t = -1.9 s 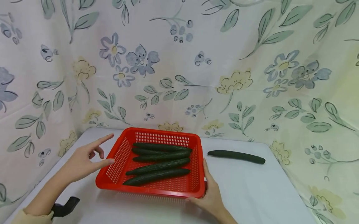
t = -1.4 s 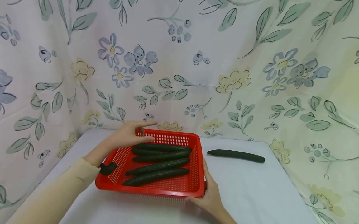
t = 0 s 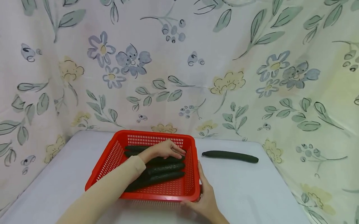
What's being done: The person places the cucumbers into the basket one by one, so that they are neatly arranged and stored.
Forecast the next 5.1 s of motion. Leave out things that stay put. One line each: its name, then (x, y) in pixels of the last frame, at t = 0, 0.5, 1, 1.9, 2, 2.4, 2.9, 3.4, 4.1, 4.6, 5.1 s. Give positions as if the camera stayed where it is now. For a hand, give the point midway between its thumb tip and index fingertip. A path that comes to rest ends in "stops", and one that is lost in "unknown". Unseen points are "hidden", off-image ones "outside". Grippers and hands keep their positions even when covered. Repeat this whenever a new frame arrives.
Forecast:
left hand: (183, 157) (181, 161) (180, 161) (182, 147) (182, 144) (178, 143) (163, 155) (117, 167) (102, 173) (102, 177) (102, 177)
right hand: (189, 179) (189, 180) (189, 180) (189, 180) (189, 179) (189, 180) (189, 179) (189, 179) (189, 180) (189, 180) (205, 166)

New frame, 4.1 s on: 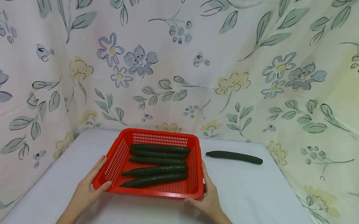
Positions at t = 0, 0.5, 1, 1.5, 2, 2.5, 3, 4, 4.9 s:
dark green cucumber: (234, 156) (234, 156) (234, 156) (234, 156) (234, 156) (234, 156) (235, 157) (237, 145) (225, 134)
right hand: (193, 178) (193, 179) (209, 165) (233, 154) (235, 154) (235, 155) (236, 156) (239, 144) (227, 133)

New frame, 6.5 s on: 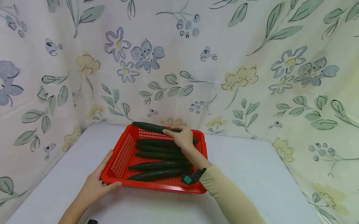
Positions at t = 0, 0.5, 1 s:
dark green cucumber: (164, 131) (163, 144) (163, 149)
right hand: (165, 130) (163, 143) (164, 143)

